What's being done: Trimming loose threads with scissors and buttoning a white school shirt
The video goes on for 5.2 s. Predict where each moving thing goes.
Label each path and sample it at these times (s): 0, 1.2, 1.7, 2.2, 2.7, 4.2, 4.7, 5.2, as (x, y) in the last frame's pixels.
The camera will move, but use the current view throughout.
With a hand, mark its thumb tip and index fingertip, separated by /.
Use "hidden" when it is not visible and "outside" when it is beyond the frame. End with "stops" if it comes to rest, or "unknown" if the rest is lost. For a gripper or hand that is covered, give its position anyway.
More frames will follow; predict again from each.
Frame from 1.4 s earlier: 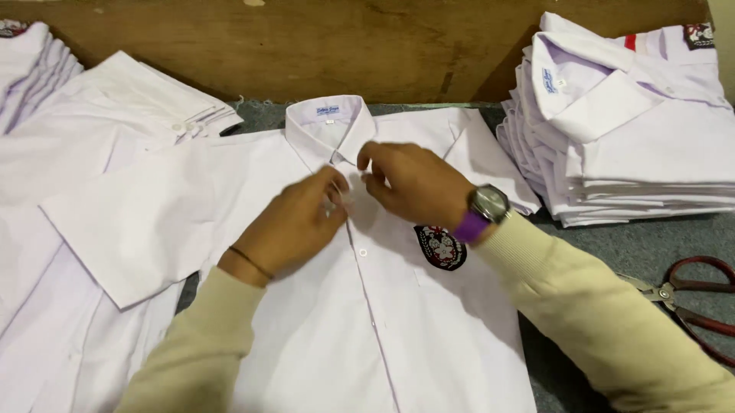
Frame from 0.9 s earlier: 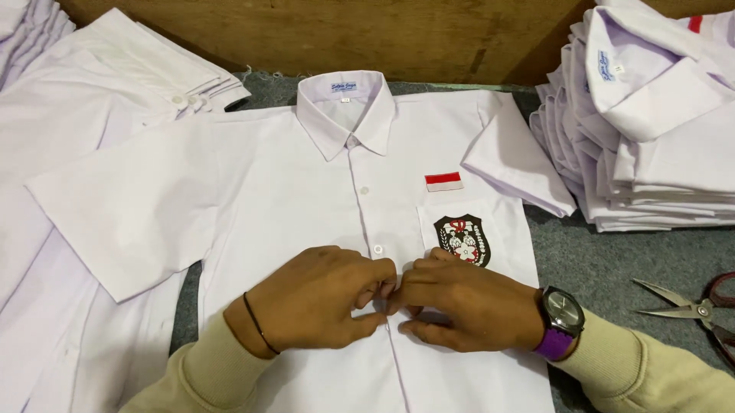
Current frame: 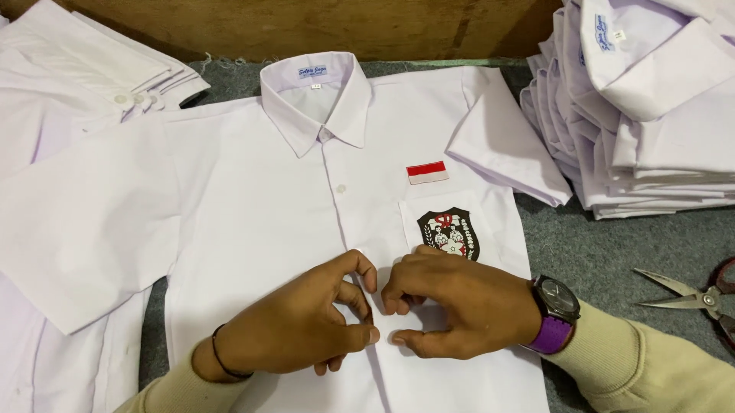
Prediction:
left hand: (379, 334)/(373, 300) (385, 346)/(380, 296) (388, 347)/(381, 295) (389, 347)/(381, 293) (380, 339)/(378, 298) (357, 351)/(374, 338) (364, 353)/(367, 337) (364, 350)/(362, 331)
right hand: (396, 345)/(401, 319) (394, 348)/(389, 322) (394, 339)/(395, 321) (392, 323)/(401, 323) (417, 333)/(403, 326) (403, 332)/(396, 342) (405, 332)/(400, 342) (405, 332)/(403, 341)

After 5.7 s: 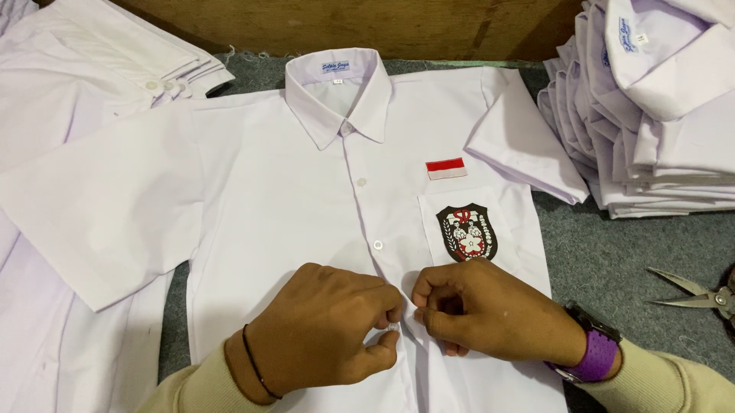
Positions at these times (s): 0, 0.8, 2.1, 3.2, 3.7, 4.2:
left hand: (387, 335)/(380, 327) (389, 335)/(382, 325) (388, 344)/(392, 325) (408, 338)/(410, 322) (398, 335)/(401, 321) (394, 331)/(396, 304)

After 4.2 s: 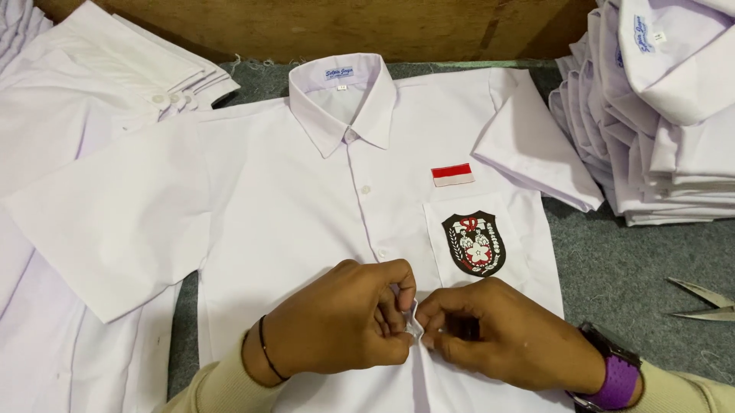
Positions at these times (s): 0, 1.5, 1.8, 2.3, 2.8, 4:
left hand: (397, 342)/(398, 315) (391, 331)/(411, 280) (394, 334)/(419, 274) (402, 338)/(424, 271) (400, 341)/(416, 271) (396, 339)/(413, 276)
right hand: (428, 341)/(415, 339) (416, 349)/(416, 326) (412, 347)/(414, 332) (411, 342)/(405, 322) stops

